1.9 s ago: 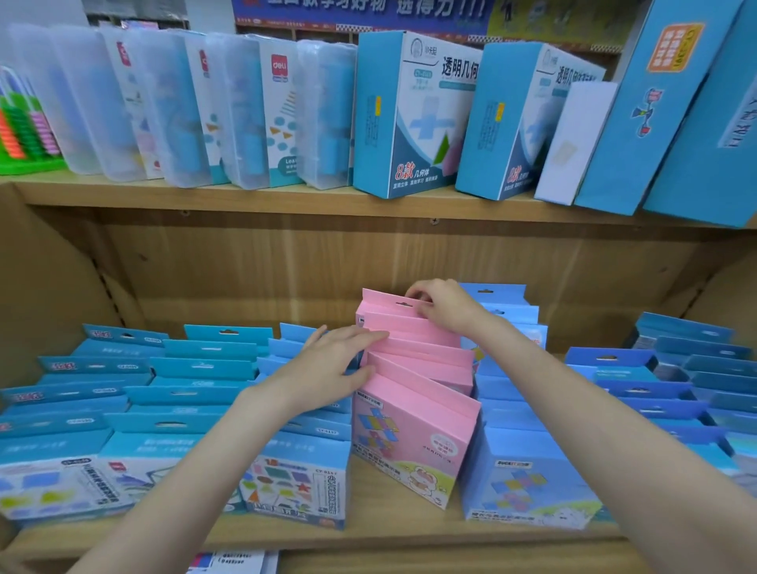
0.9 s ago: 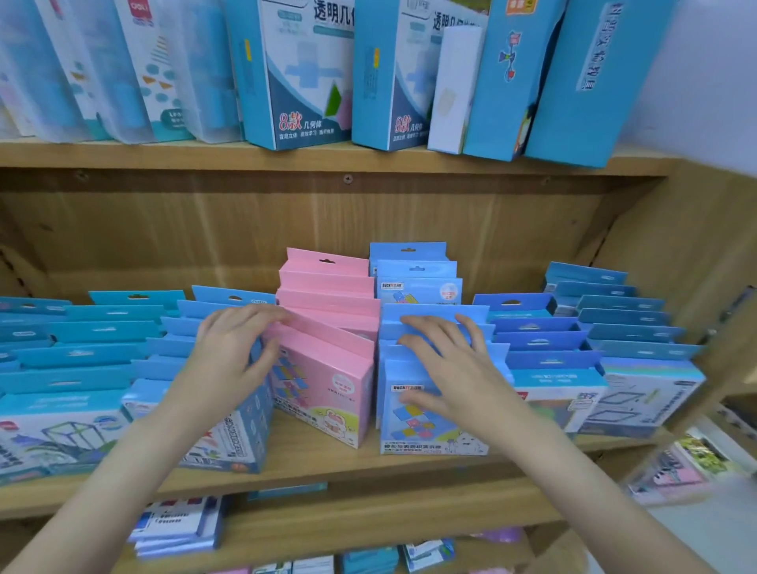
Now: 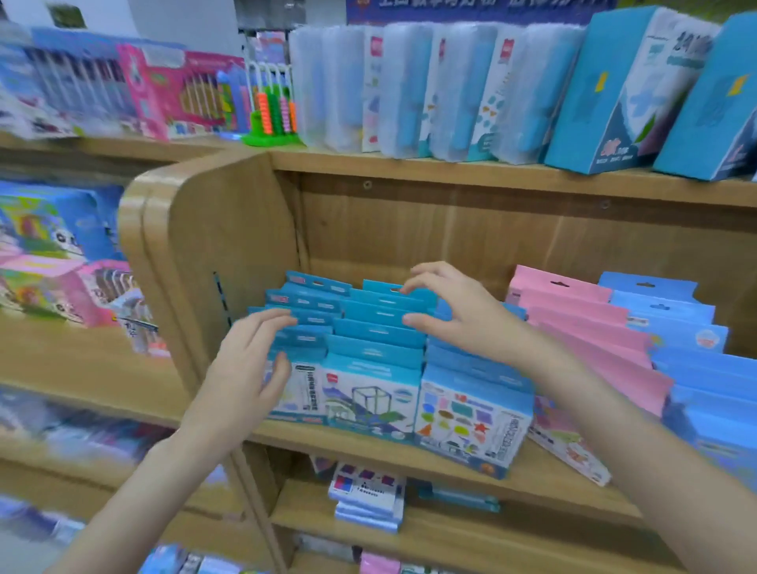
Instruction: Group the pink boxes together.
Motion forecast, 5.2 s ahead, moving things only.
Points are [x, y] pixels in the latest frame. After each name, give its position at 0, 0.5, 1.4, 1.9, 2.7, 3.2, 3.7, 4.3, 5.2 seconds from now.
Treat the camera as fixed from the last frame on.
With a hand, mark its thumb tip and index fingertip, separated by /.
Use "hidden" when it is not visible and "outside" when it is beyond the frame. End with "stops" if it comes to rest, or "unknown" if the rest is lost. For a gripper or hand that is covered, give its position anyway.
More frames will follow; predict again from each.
teal box with red logo on tab: [317, 285] [308, 284] [300, 307] stops
turquoise box with hang tab: [390, 289] hidden hidden hidden hidden hidden hidden [387, 291] [378, 302]
left hand: [285, 348]/[290, 323] [271, 398]/[283, 355] [265, 378]/[275, 354] [267, 404]/[271, 358] [259, 415]/[270, 360] [295, 407]/[282, 324] [294, 393]/[271, 329] [351, 400]/[338, 345] [345, 395]/[338, 349]
right hand: [402, 318]/[400, 294] [312, 309]/[306, 298] [306, 315]/[301, 311] [305, 315]/[301, 312] [303, 321]/[304, 314] [308, 333]/[315, 297] [321, 345]/[331, 287] [381, 325]/[380, 303] [377, 337]/[363, 310]

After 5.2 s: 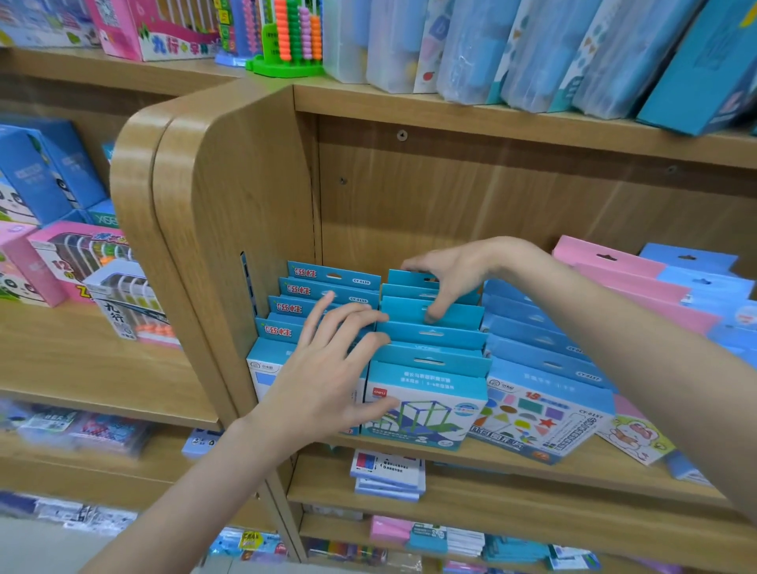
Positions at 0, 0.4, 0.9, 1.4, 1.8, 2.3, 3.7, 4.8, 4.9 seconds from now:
blue box with colourful shapes picture: [541, 408] [541, 408] [541, 408] [541, 408] [541, 408] [541, 408] [522, 403] [506, 414] [509, 414]
blue box with hang tab: hidden hidden hidden [504, 278] [505, 279] [505, 289] [535, 283] stops
left hand: [404, 394]/[388, 340] [404, 398]/[385, 340] [401, 397]/[387, 340] [410, 401]/[394, 342] [411, 399]/[391, 342] [411, 400]/[391, 344] [460, 440]/[466, 339] [494, 413]/[450, 350] [494, 413]/[449, 351]
right hand: [423, 322]/[398, 288] [418, 321]/[394, 281] [414, 315]/[395, 265] [470, 318]/[466, 312] [467, 319]/[462, 316] [446, 296]/[451, 294] [514, 408]/[526, 333] [520, 429]/[527, 361] [517, 421]/[522, 353]

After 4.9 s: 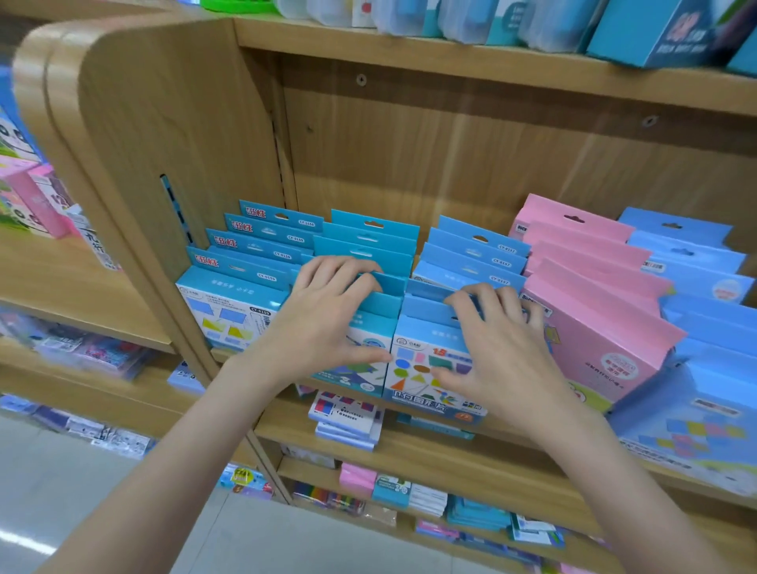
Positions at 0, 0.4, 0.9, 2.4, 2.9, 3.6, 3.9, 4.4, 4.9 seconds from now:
blue box with hang tab: [483, 238] [483, 238] [483, 238] [460, 243] [470, 236] [470, 236] [460, 242] stops
left hand: [398, 351]/[372, 293] [400, 349]/[368, 294] [397, 349]/[368, 291] [428, 354]/[409, 284] [431, 356]/[412, 283] [432, 371]/[427, 286] [430, 368]/[425, 284] [434, 367]/[422, 287] [433, 367]/[422, 278]
right hand: [427, 363]/[443, 300] [423, 362]/[441, 297] [422, 356]/[439, 291] [458, 297]/[430, 255] [479, 248]/[469, 220] [477, 275]/[475, 233] [469, 292]/[454, 261] [478, 294]/[450, 268] [454, 288]/[430, 255]

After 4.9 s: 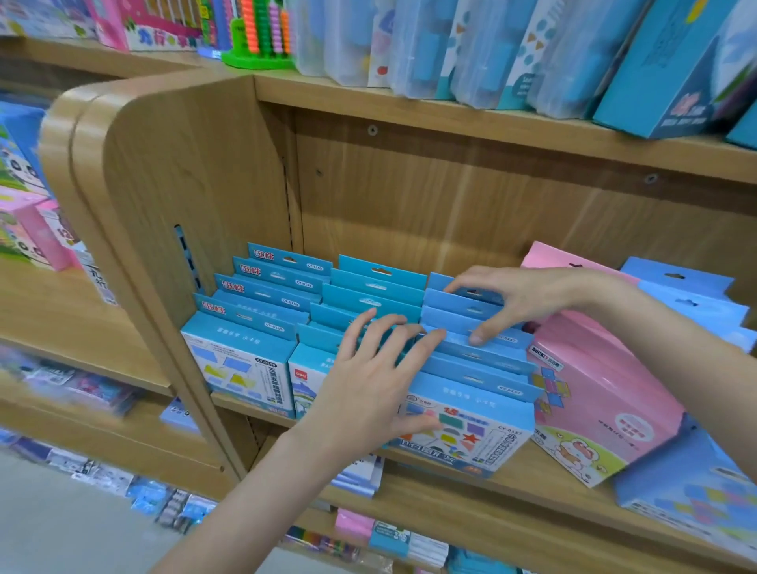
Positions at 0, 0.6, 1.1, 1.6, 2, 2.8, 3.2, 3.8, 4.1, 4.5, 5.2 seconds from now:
pink box with hang tab: [601, 408] [601, 408] [609, 419] [621, 452] [607, 448] [589, 450] [607, 455] [598, 456] stops
pink box with hang tab: [606, 337] [606, 337] [586, 332] [601, 375] [594, 370] [581, 371] [635, 388] [645, 390] stops
pink box with hang tab: [584, 305] [584, 305] [584, 305] [584, 305] [584, 305] [584, 305] [584, 305] [572, 311] [566, 315] [575, 335] [587, 340]
pink box with hang tab: [568, 260] [568, 260] [568, 260] [568, 260] [568, 260] [568, 260] [568, 260] [552, 262] [541, 264] [551, 299] [573, 310]
left hand: [443, 424]/[432, 330] [481, 460]/[491, 342] [473, 452]/[496, 352] [473, 440]/[496, 350] [476, 440]/[496, 348] [479, 439]/[498, 349] [526, 445]/[515, 338] [581, 469]/[559, 353] [558, 450]/[560, 352] [553, 450]/[564, 354] [570, 450]/[540, 340]
right hand: [464, 340]/[438, 303] [598, 405]/[600, 299] [602, 421]/[579, 325] [629, 461]/[591, 371] [613, 462]/[577, 357] [606, 468]/[575, 370] [678, 465]/[624, 357] [583, 348]/[568, 254] [573, 339]/[550, 248] [580, 353]/[554, 287] [608, 363]/[592, 338]

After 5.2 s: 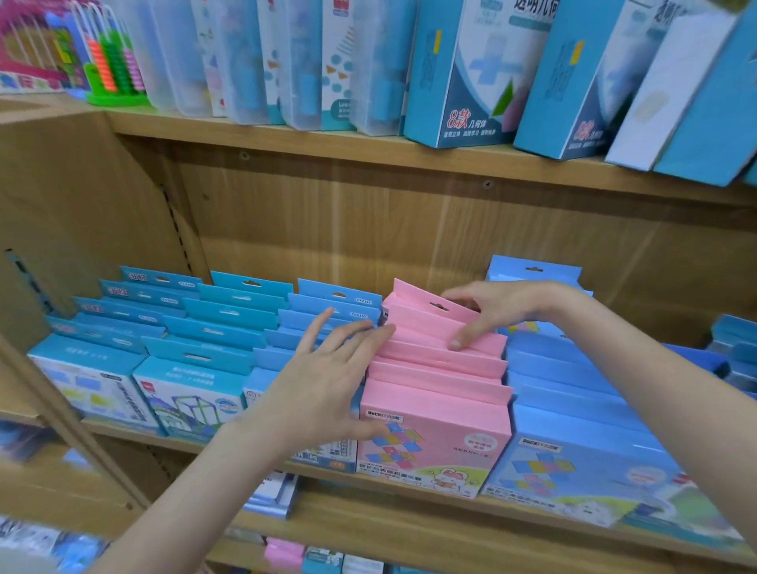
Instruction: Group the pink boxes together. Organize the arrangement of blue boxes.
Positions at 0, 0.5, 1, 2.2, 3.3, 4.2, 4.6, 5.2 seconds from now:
pink box with hang tab: [434, 307] [448, 303] [445, 316] [432, 319] [450, 318] stops
left hand: [394, 432]/[384, 334] [394, 430]/[383, 341] [396, 428]/[384, 340] [384, 428]/[365, 345] [361, 431]/[359, 348] [485, 456]/[483, 335] [491, 457]/[471, 350] [559, 451]/[509, 325]
right hand: [448, 349]/[437, 328] [454, 306]/[434, 306] [420, 329]/[413, 313] [442, 338]/[429, 323] [480, 437]/[446, 352] [615, 484]/[591, 341] [589, 463]/[558, 342] [613, 318]/[590, 261]

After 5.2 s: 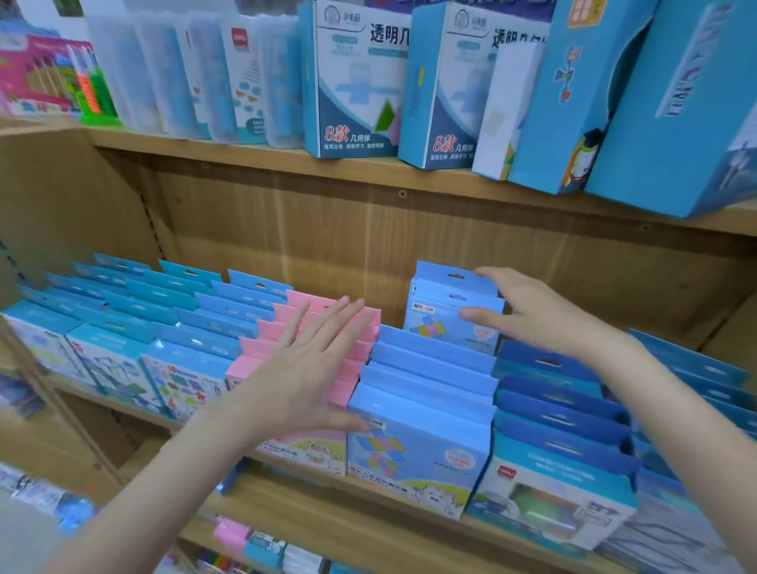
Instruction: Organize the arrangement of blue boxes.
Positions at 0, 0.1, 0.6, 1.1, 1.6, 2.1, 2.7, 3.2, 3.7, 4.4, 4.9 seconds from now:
light blue box with hang tab: [452, 317] [452, 317] [445, 322] [436, 329] stops
light blue box with hang tab: [454, 278] [454, 278] [454, 278] [454, 278] [451, 301] [439, 315] [438, 313] [439, 316] [437, 317] [444, 315] [444, 315]
left hand: [379, 427]/[370, 315] [399, 429]/[394, 311] [394, 434]/[389, 349] [396, 433]/[389, 349] [395, 433]/[388, 349] [395, 427]/[388, 348] [395, 428]/[388, 349] [396, 432]/[390, 349] [395, 435]/[385, 353] [402, 461]/[397, 361] [424, 487]/[453, 385]
right hand: [456, 313]/[468, 264] [451, 315]/[466, 265] [443, 336]/[453, 309] [428, 322]/[457, 323] [461, 293]/[452, 273] [446, 315]/[444, 328] [461, 334]/[457, 329] [457, 340]/[462, 345] [487, 318]/[454, 327] [507, 325]/[493, 325] [537, 492]/[542, 385]

